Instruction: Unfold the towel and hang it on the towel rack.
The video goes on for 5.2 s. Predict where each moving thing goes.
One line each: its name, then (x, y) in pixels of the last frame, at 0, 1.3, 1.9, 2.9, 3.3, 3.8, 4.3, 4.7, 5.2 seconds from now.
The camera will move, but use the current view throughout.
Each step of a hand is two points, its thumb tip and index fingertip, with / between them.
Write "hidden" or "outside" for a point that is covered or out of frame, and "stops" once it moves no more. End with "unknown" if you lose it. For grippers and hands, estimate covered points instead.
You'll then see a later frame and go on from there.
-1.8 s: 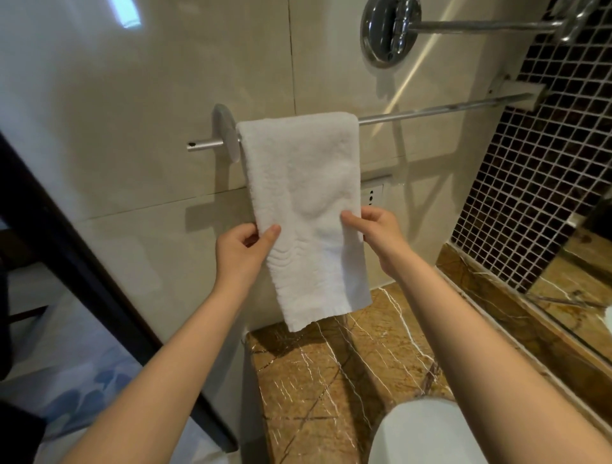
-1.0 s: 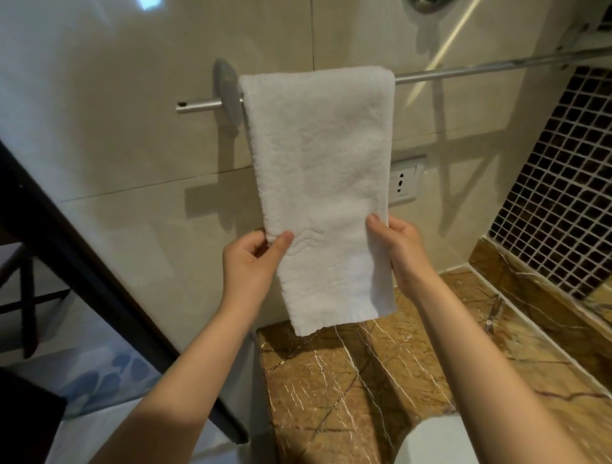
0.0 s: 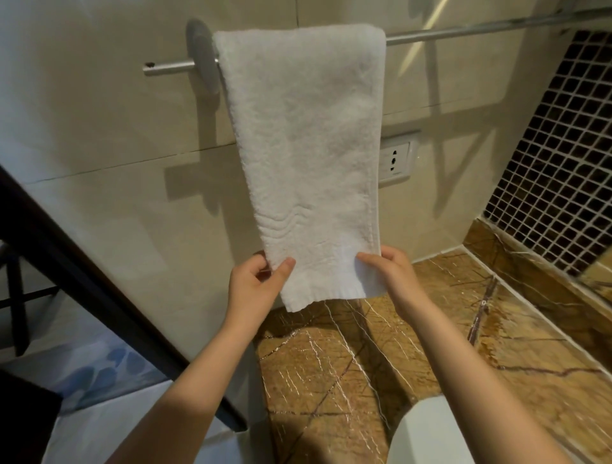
white hand towel: (310, 167) (307, 163) (306, 167) (307, 172) (308, 180) (315, 179) (321, 178) (330, 174) (355, 166)
left hand: (290, 260)/(287, 268) (299, 285)/(289, 276) (303, 290)/(294, 276) (288, 280)/(273, 264) (238, 126)/(235, 95) (227, 64)/(227, 52) (239, 60)/(243, 44) (258, 57)/(263, 41) (297, 43)/(299, 37)
right hand: (354, 252)/(358, 264) (345, 276)/(352, 288) (344, 276)/(347, 281) (290, 302)/(286, 305) (288, 298)/(285, 299) (295, 303)/(291, 302) (302, 301)/(297, 307) (312, 296)/(307, 304) (328, 288)/(326, 297)

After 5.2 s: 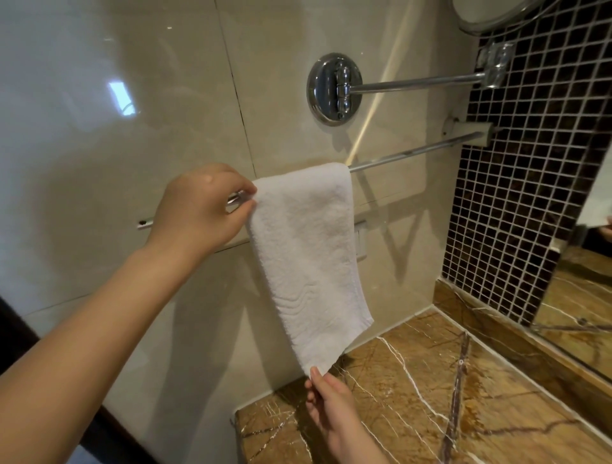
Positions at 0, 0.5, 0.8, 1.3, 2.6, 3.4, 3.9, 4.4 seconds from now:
white hand towel: (310, 264) (340, 254) (354, 247) (377, 234) (437, 212) (456, 207) (457, 205) (423, 171)
left hand: (249, 198)/(252, 190) (281, 187)/(284, 179) (298, 183)/(303, 173) (329, 174)/(334, 164) (394, 154)/(401, 143) (411, 159)/(411, 150) (413, 167)/(411, 157) (395, 188)/(391, 149)
right hand: (306, 372)/(304, 381) (328, 361)/(325, 368) (339, 354)/(337, 359) (360, 339)/(357, 347) (399, 307)/(396, 315) (417, 302)/(415, 307) (433, 306)/(425, 319) (443, 210)/(457, 193)

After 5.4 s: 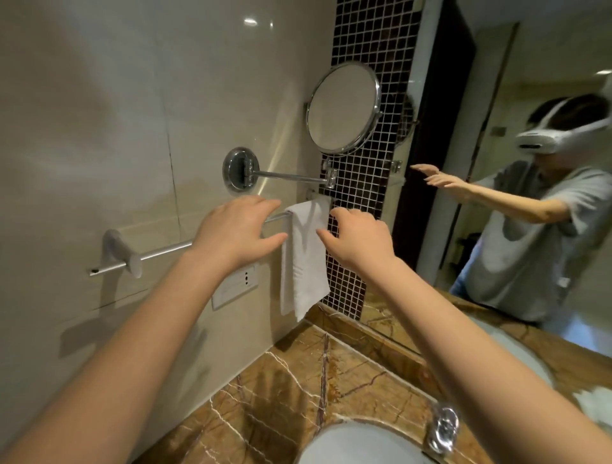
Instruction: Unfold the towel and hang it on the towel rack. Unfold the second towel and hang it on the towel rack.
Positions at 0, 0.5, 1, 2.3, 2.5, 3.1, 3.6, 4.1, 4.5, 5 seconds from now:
left hand: (286, 232)/(279, 198) (417, 227)/(417, 188) outside outside outside outside outside outside outside outside
right hand: (318, 224)/(333, 211) (449, 226)/(475, 220) outside outside outside outside outside outside outside outside

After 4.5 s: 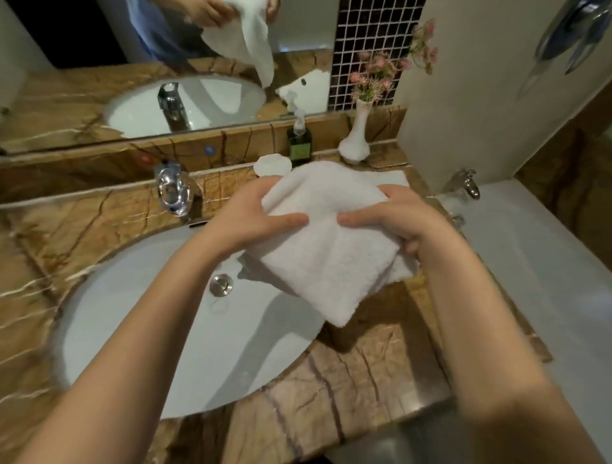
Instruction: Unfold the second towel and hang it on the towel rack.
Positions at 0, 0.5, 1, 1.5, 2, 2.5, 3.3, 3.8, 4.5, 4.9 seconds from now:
white hand towel: (325, 239) (251, 415) (234, 449) (244, 462) (317, 403) (315, 402) (326, 424) (379, 414) (379, 362) (325, 381)
left hand: (308, 212)/(302, 186) (235, 374)/(224, 350) (218, 400)/(190, 412) (222, 373)/(230, 381) (335, 407)/(323, 378) (320, 406)/(312, 383) (259, 435)/(231, 408) (373, 392)/(361, 354) (349, 392)/(336, 355) (272, 443)/(265, 404)
right hand: (334, 219)/(355, 198) (256, 369)/(293, 345) (256, 394)/(285, 351) (262, 423)/(243, 384) (374, 327)/(368, 324) (382, 331)/(382, 295) (230, 416)/(242, 409) (406, 353)/(388, 339) (406, 334)/(406, 305) (355, 356)/(353, 323)

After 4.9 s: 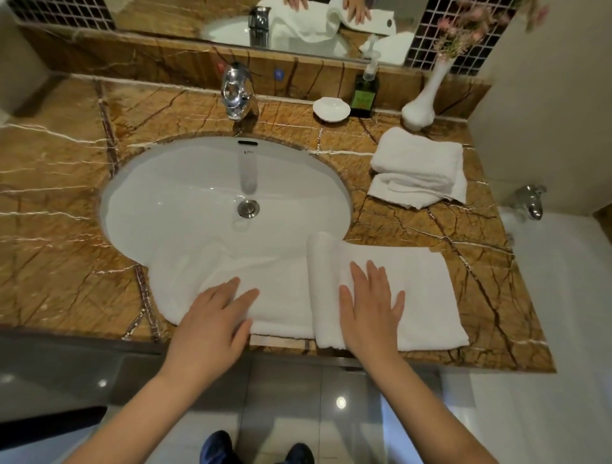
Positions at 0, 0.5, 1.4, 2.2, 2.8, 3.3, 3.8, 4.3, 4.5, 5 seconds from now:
white hand towel: (311, 292) (322, 295) (321, 298) (307, 296) (260, 302) (246, 307) (221, 310) (199, 313) (187, 311) (189, 308)
left hand: (246, 324)/(251, 294) (299, 316)/(301, 283) (244, 280)/(252, 266) (185, 251)/(199, 232) (107, 266)/(109, 242) (130, 295)/(128, 274) (43, 290)/(19, 264) (40, 273)/(26, 264) (33, 254)/(32, 250) (20, 301)/(31, 303)
right hand: (347, 285)/(356, 260) (377, 292)/(387, 262) (297, 289)/(311, 248) (204, 324)/(219, 287) (147, 335)/(174, 303) (159, 357)/(177, 306) (103, 346)/(149, 287) (48, 262)/(62, 232) (59, 253)/(64, 248) (74, 248)/(87, 247)

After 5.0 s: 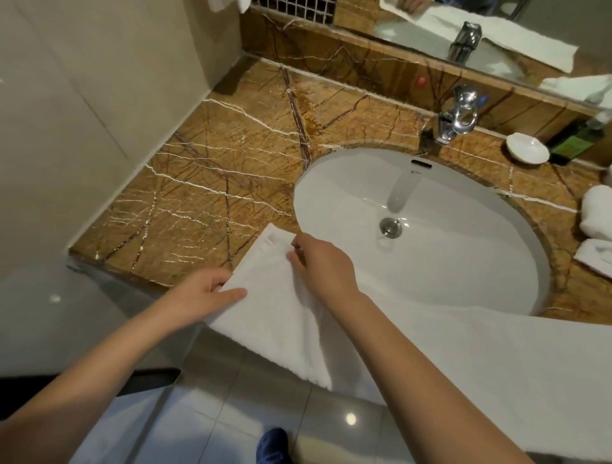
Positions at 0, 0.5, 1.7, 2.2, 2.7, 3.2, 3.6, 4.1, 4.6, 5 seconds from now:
white hand towel: (416, 349) (403, 343) (396, 340) (389, 332) (394, 335) (389, 331) (382, 330) (378, 329) (373, 326) (379, 326)
left hand: (244, 291)/(247, 293) (228, 280)/(213, 292) (259, 276)/(262, 250) (246, 277)/(249, 247) (281, 242)/(286, 237) (272, 233)/(258, 240) (264, 222)/(252, 232) (324, 282)/(330, 253) (302, 278)/(309, 250) (347, 297)/(351, 268)
right hand: (290, 247)/(294, 247) (285, 227)/(289, 228) (305, 283)/(316, 276) (340, 257)/(350, 268) (369, 283)/(377, 289) (382, 270)/(410, 286) (394, 272)/(403, 281) (395, 278)/(406, 281) (434, 292)/(455, 305) (450, 293)/(460, 300)

